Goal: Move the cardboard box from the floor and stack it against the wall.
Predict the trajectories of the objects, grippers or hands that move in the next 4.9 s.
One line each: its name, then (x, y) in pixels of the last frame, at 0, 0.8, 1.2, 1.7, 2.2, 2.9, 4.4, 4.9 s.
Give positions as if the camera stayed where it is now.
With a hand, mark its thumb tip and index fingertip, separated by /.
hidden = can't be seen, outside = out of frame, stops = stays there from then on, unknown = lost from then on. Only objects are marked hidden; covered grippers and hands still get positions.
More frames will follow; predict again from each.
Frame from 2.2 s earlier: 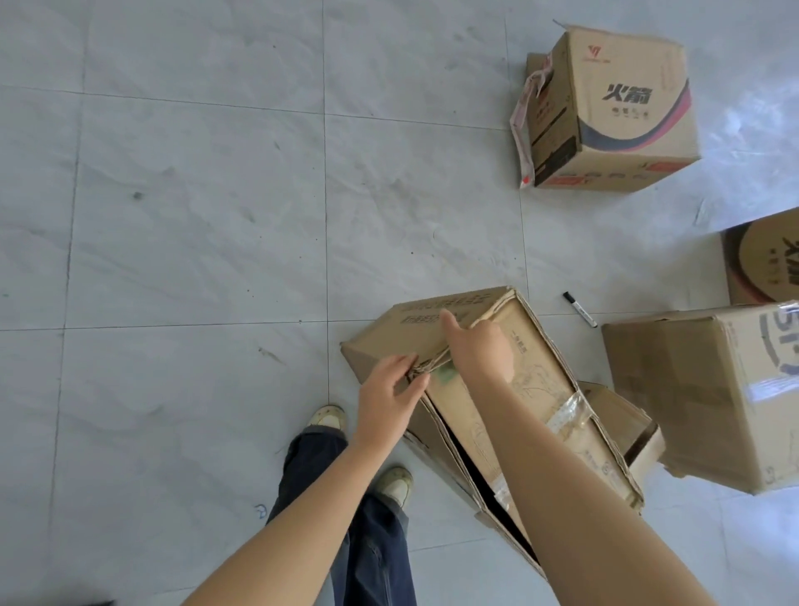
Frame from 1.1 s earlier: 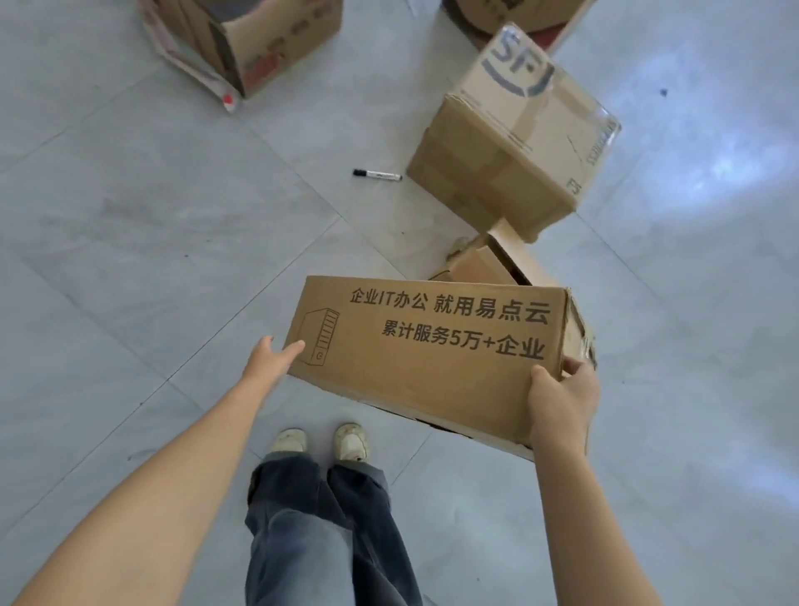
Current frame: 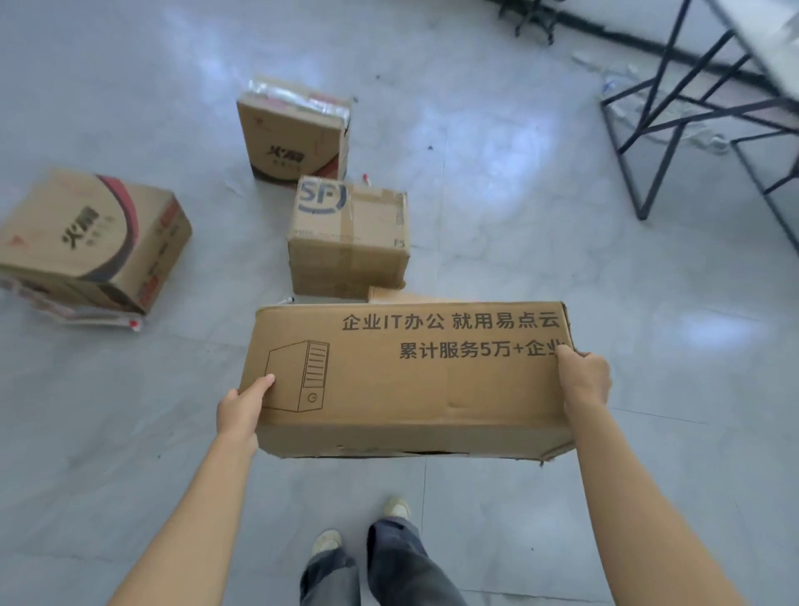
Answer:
large cardboard box with computer tower drawing: (412, 377) outside outside outside outside outside outside outside
left hand: (273, 374)/(265, 384) outside outside outside outside outside outside outside
right hand: (557, 346)/(553, 359) outside outside outside outside outside outside outside

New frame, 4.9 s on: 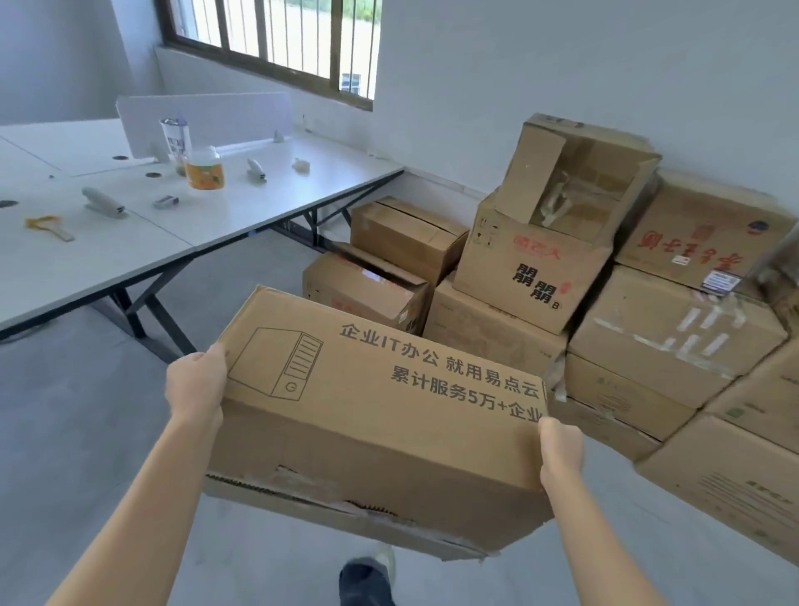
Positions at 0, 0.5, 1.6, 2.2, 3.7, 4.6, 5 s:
large cardboard box with computer tower drawing: (378, 419) (385, 200) (417, 167) (411, 178) (420, 176) (411, 179) (411, 179)
left hand: (217, 346)/(212, 365) (270, 179)/(279, 174) (365, 166)/(354, 174) (366, 191)/(362, 207) (393, 196)/(389, 205) (402, 223)/(400, 232) (423, 275)/(419, 271)
right hand: (545, 427)/(537, 431) (495, 222)/(497, 220) (455, 190)/(472, 193) (431, 230)/(444, 240) (447, 218)/(454, 232) (416, 245)/(424, 256) (418, 298)/(423, 315)

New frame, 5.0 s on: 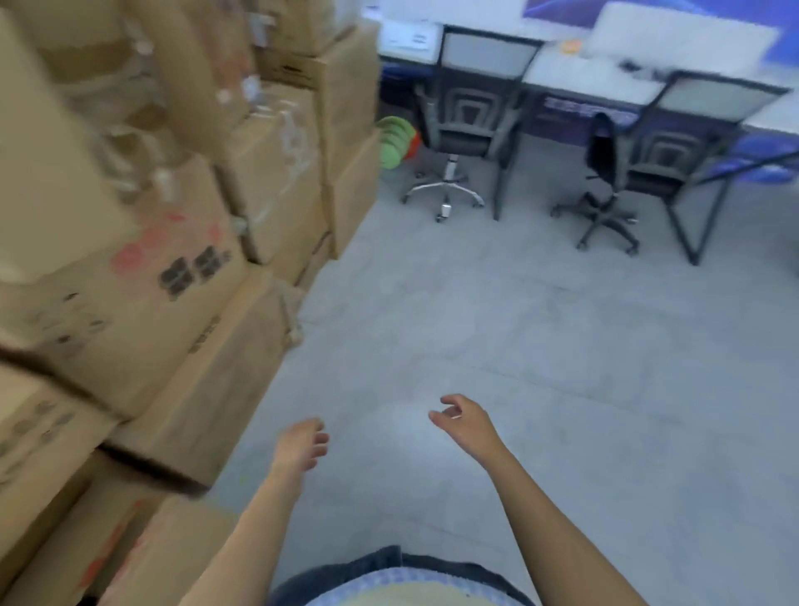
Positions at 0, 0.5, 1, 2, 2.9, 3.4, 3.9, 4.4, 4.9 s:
left hand: (320, 425)/(326, 431) (573, 396)/(571, 406) (654, 283)/(657, 288) outside outside outside outside outside outside
right hand: (427, 411)/(437, 401) (650, 466)/(657, 475) (746, 376)/(751, 391) outside outside outside outside outside outside

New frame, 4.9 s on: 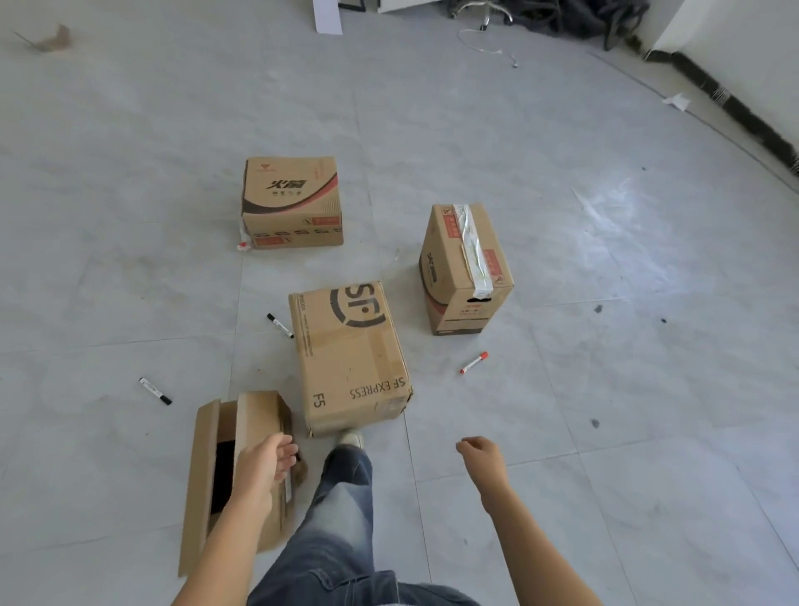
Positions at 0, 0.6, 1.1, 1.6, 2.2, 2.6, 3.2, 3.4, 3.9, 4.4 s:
SF Express cardboard box with white labels: (351, 356) (351, 356) (337, 362) (340, 361) (382, 294) (420, 293) (649, 474) outside hidden hidden
left hand: (280, 437)/(294, 442) (323, 311)/(328, 312) (363, 316)/(357, 305) (362, 286)/(349, 283) (341, 218)/(332, 237) (395, 190)/(382, 201) (649, 290)/(633, 286) outside unknown
right hand: (458, 448)/(455, 451) (413, 363)/(413, 368) (411, 375)/(407, 389) (407, 367)/(417, 379) (443, 310)/(451, 321) (513, 296)/(530, 313) outside unknown

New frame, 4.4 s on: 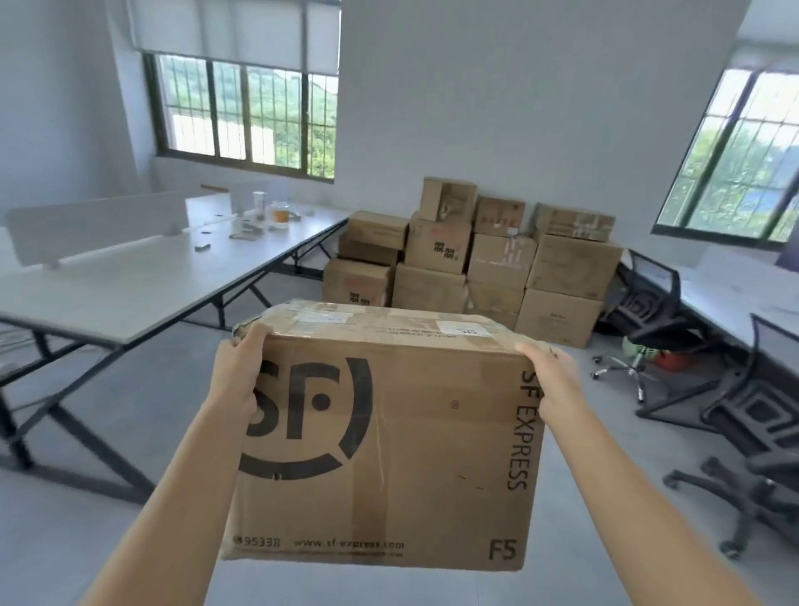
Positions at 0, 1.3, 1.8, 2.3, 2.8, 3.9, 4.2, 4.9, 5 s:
SF Express cardboard box with white labels: (385, 437) (388, 244) (367, 222) (358, 213) (349, 201) (382, 177) (387, 185) stops
left hand: (266, 324)/(263, 336) (340, 214)/(335, 222) (334, 202)/(330, 208) (324, 198)/(321, 205) (322, 188)/(321, 191) (362, 178)/(363, 177) (368, 183)/(369, 184) stops
right hand: (516, 341)/(519, 342) (437, 222)/(442, 222) (412, 212)/(418, 213) (389, 198)/(389, 199) (380, 191)/(383, 191) (405, 182)/(410, 180) (408, 188)/(413, 188) (400, 191)/(409, 194) (400, 193)/(408, 197)

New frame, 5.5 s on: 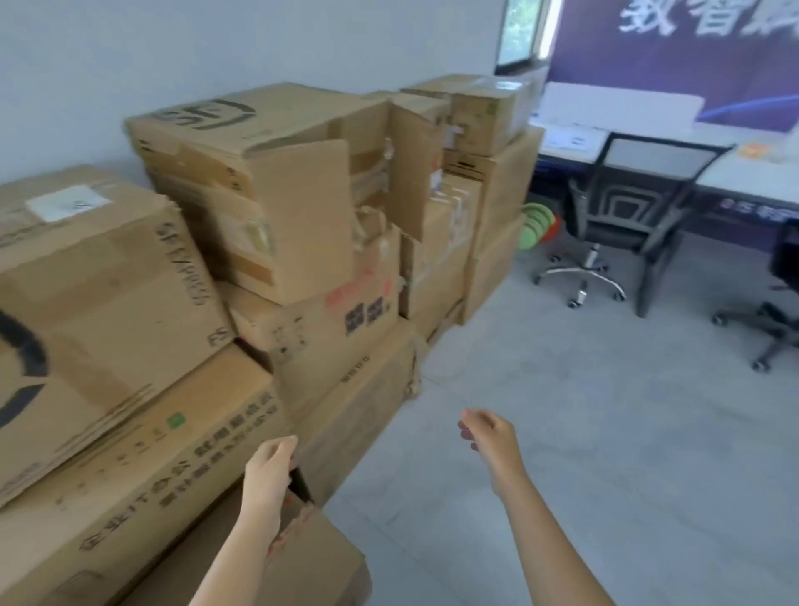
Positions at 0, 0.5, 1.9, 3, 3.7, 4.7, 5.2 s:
left hand: (291, 435)/(296, 436) (655, 480)/(663, 493) outside unknown
right hand: (462, 418)/(462, 428) outside outside unknown

